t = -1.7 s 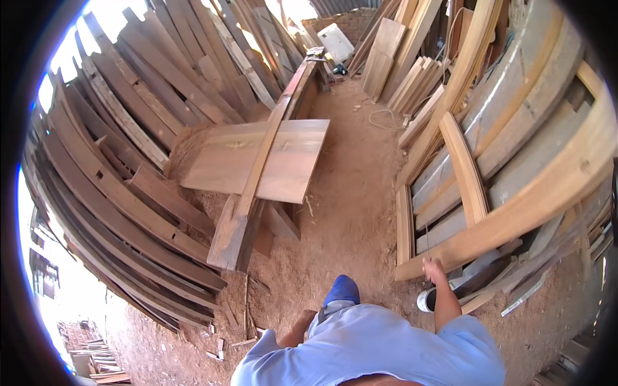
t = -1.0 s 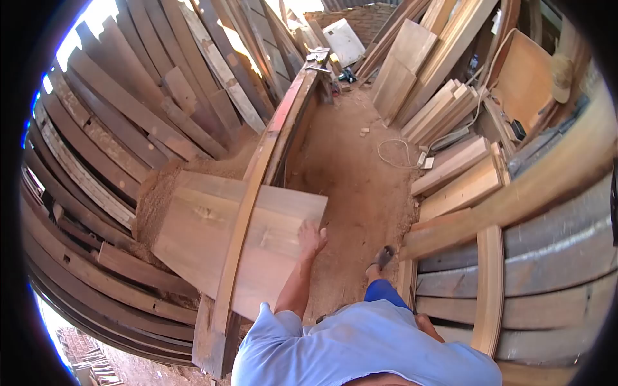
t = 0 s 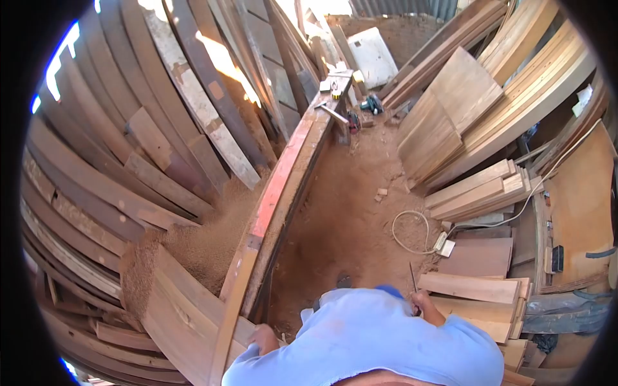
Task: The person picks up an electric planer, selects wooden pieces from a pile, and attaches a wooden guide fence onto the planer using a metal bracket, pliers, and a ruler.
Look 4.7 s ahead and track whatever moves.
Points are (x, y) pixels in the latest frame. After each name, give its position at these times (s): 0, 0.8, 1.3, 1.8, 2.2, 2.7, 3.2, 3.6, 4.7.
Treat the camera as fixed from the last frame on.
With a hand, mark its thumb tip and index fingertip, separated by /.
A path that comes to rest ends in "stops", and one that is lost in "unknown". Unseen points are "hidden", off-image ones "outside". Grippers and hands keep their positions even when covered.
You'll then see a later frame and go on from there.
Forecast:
metal try square: (413, 285) (348, 127) (310, 124) (310, 117) (305, 115) (308, 114) stops
left hand: (261, 323)/(251, 331) (363, 154)/(360, 150) (321, 129)/(317, 131) (322, 122)/(315, 121) (323, 119)/(317, 116) (330, 117)/(333, 115) (331, 111)/(332, 109) (333, 112)/(333, 108) (341, 76)/(336, 70)
right hand: (412, 290)/(412, 297) (354, 128)/(350, 133) (371, 119)/(372, 126) (381, 157)/(380, 164) (390, 152)/(387, 160) (384, 149)/(382, 154) (372, 125)/(372, 131) (340, 108)/(340, 113) (382, 115)/(383, 119)

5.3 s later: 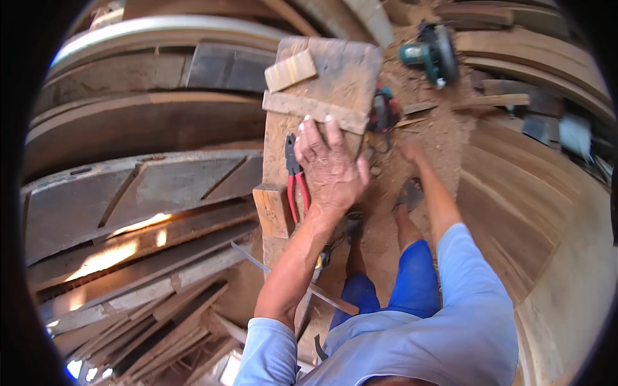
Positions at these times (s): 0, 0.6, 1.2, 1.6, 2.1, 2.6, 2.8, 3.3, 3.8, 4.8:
red electric planer: (382, 113) (392, 126) (437, 279) (407, 322) (389, 313) (365, 346) (362, 348) (316, 372) (293, 365) (288, 362)
left hand: (359, 157)/(327, 118) (358, 157)/(329, 116) (301, 212)/(273, 178) (268, 299)/(246, 281) (287, 306)/(263, 289) (289, 297)/(263, 277) (289, 297)/(263, 278) (289, 303)/(263, 283) (281, 307)/(267, 290) (285, 368)/(291, 359)
right hand: (394, 144)/(399, 140) (387, 122)/(391, 121) (442, 263)/(442, 269) (407, 311)/(405, 316) (392, 309)/(398, 308) (364, 346)/(372, 340) (362, 347)/(366, 344) (313, 373)/(318, 369) (291, 367)/(298, 363) (289, 363)/(300, 359)

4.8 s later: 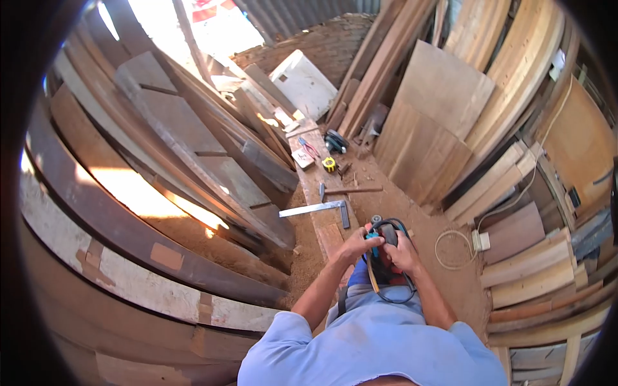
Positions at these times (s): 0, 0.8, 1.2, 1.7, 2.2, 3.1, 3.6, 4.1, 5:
red electric planer: (384, 247) (400, 246) (401, 243) (414, 245) (413, 242) (393, 240) (389, 232) (389, 239) (386, 243)
left hand: (385, 240)/(380, 234) (392, 236)/(399, 236) (379, 223)/(400, 227) (401, 228)/(412, 230) (404, 223)/(416, 229) (388, 219)/(385, 222) (383, 210)/(380, 214) (384, 222)/(381, 224) (387, 224)/(389, 222)
right hand: (386, 245)/(389, 235) (399, 252)/(397, 233) (396, 261)/(395, 244) (403, 251)/(413, 244) (410, 251)/(412, 240) (425, 283)/(429, 269) (430, 271)/(436, 257) (432, 277)/(434, 276) (441, 300)/(445, 294)

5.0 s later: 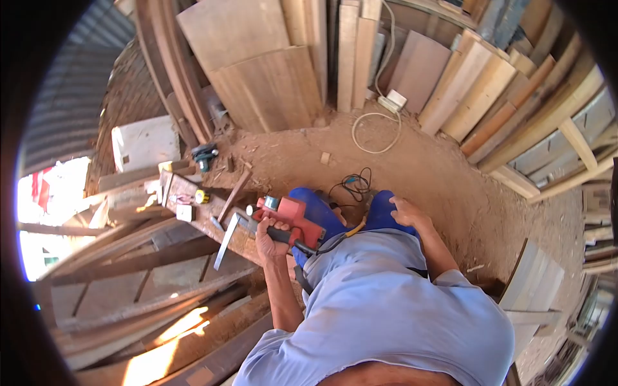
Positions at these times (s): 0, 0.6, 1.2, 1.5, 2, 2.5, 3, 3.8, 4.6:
red electric planer: (288, 225) (329, 178) (326, 123) (340, 114) (424, 135) (448, 145) (437, 156) stops
left hand: (266, 217)/(267, 214) (318, 170)/(318, 172) (325, 109)/(339, 112) (338, 91)/(352, 96) (414, 106)/(409, 108) (448, 173)/(448, 175) (449, 171)/(450, 172) (406, 92)/(404, 96) (406, 31)/(403, 34)
right hand: (391, 212)/(392, 199) (373, 187)/(375, 185) (326, 125)/(327, 112) (337, 122)/(340, 121) (415, 132)/(423, 127) (445, 147)/(445, 148) (434, 164)/(436, 167) (475, 88)/(477, 87) (477, 43)/(482, 48)

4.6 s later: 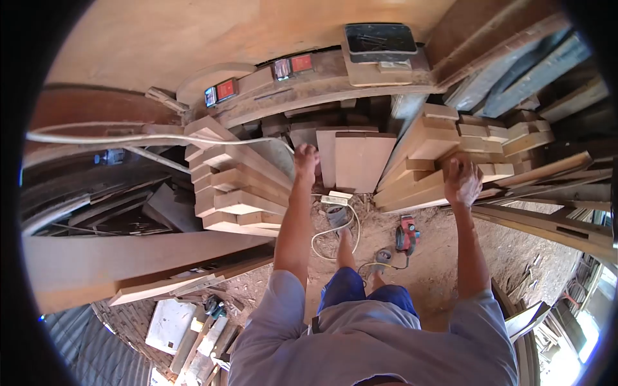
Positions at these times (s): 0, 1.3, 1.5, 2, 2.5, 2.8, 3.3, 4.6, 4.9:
long grooved wooden block: hidden hidden hidden (309, 128) (407, 141) (471, 128) stops
left hand: (310, 145)/(308, 142) (291, 107)/(281, 103) (295, 101)/(285, 97) (286, 136)/(287, 136) (365, 144)/(378, 143) (454, 125)/(440, 120) (325, 134)/(319, 130) (298, 107)/(294, 106) (295, 109)/(291, 108)

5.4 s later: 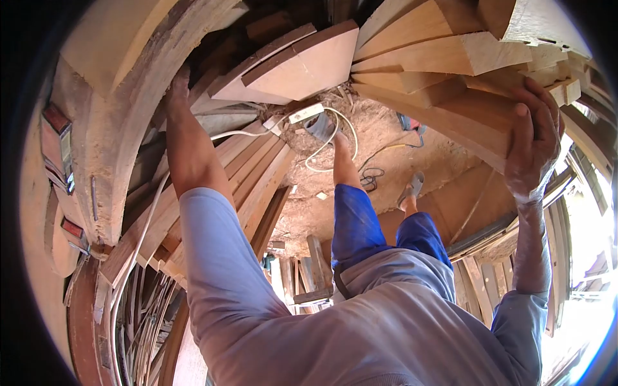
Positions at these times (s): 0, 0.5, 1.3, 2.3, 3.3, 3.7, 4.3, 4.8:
short grooved wooden block: hidden hidden hidden hidden (202, 82) (266, 150) (492, 72) (517, 26)
left hand: (176, 63)/(175, 63) (175, 64)/(174, 64) (171, 72)/(168, 73) (169, 72)/(167, 76) (189, 124)/(189, 124) (254, 270)/(252, 230) (482, 292)/(474, 238) (306, 233)/(290, 224)
right hand: (522, 107)/(520, 90) (522, 105)/(520, 90) (521, 104)/(519, 90) (520, 104)/(519, 91) (524, 113)/(526, 101) (529, 117)/(534, 102) (566, 246)/(562, 170) (543, 173)/(555, 132)

